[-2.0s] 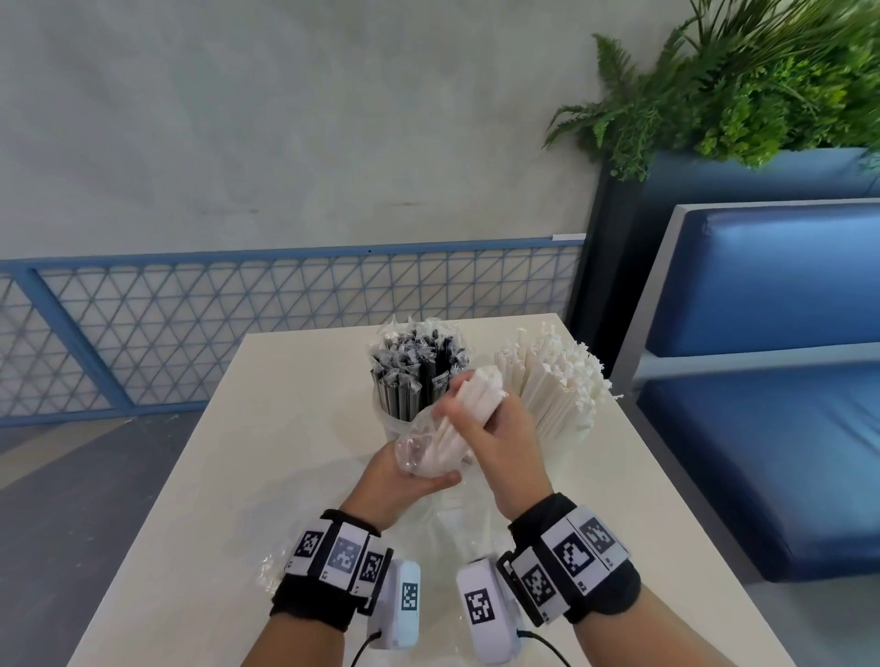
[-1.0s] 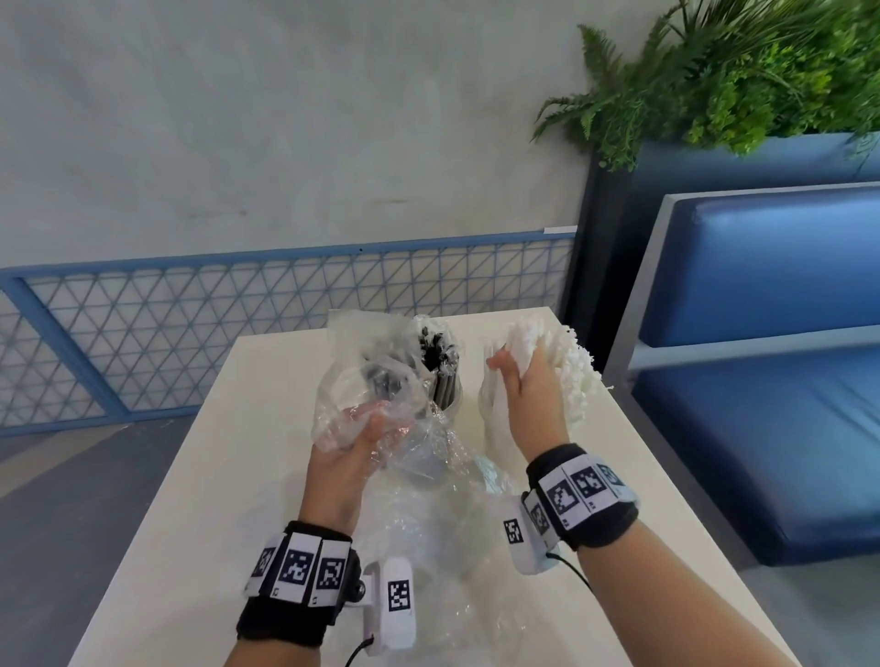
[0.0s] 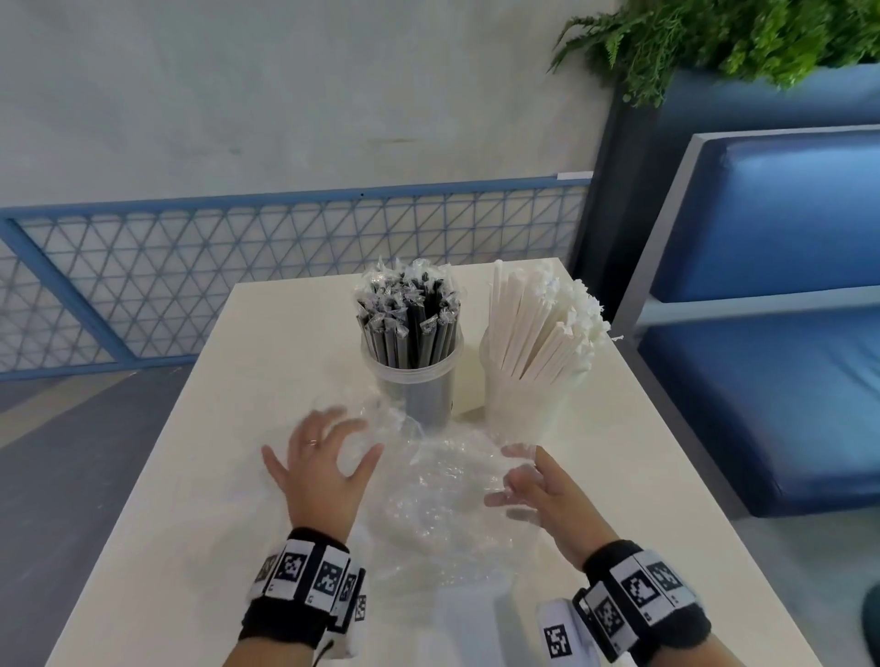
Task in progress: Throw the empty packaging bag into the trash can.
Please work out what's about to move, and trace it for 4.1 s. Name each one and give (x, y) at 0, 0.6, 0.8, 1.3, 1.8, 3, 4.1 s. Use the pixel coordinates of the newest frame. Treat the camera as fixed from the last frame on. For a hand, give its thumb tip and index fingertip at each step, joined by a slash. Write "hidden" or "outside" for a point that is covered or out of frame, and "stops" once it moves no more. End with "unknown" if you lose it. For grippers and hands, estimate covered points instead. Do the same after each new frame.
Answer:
bunch of white paper-wrapped straws: (529, 327) (529, 327) (529, 327) (529, 327) (529, 327) (542, 319) (551, 309)
clear plastic packaging bag: (433, 495) (416, 511) (417, 524) (416, 516) (449, 529) (496, 505) (496, 505)
left hand: (385, 443)/(362, 423) (355, 460)/(354, 472) (409, 444)/(377, 456) (359, 431)/(351, 413) (439, 582)/(417, 463) (539, 356)/(525, 303) (553, 329)/(533, 276)
right hand: (508, 472)/(500, 457) (460, 538)/(466, 468) (456, 559)/(439, 500) (455, 572)/(452, 503) (481, 584)/(486, 510) (544, 333)/(566, 290) (554, 297)/(578, 265)

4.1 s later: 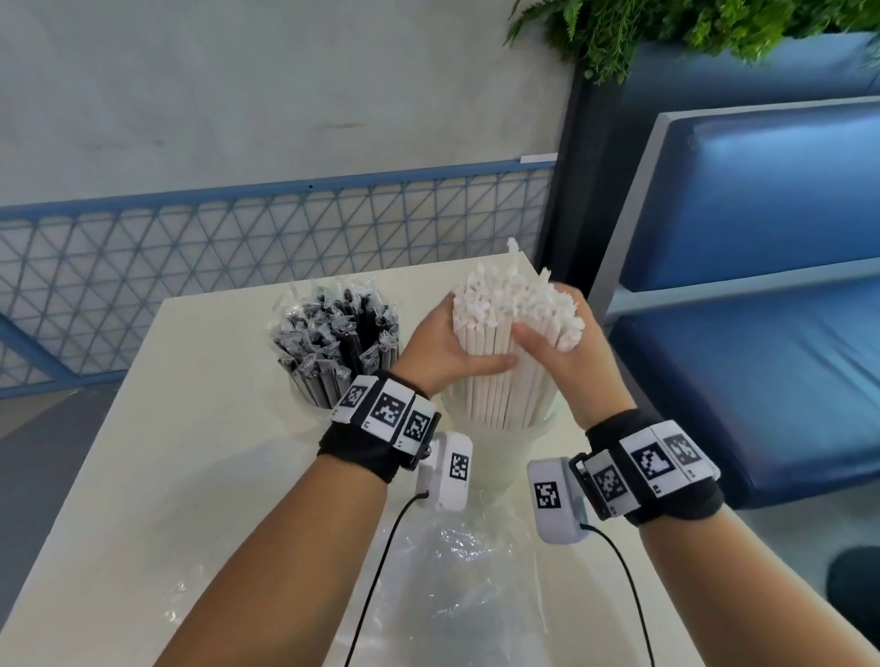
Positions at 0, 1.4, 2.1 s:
bunch of white paper-wrapped straws: (509, 337) (502, 372) (502, 372)
clear plastic packaging bag: (454, 584) (454, 584) (278, 582)
left hand: (511, 362)/(487, 297) (357, 550)/(351, 478) (187, 548)/(81, 574)
right hand: (509, 328)/(536, 286) (381, 518)/(383, 460) (348, 530)/(363, 530)

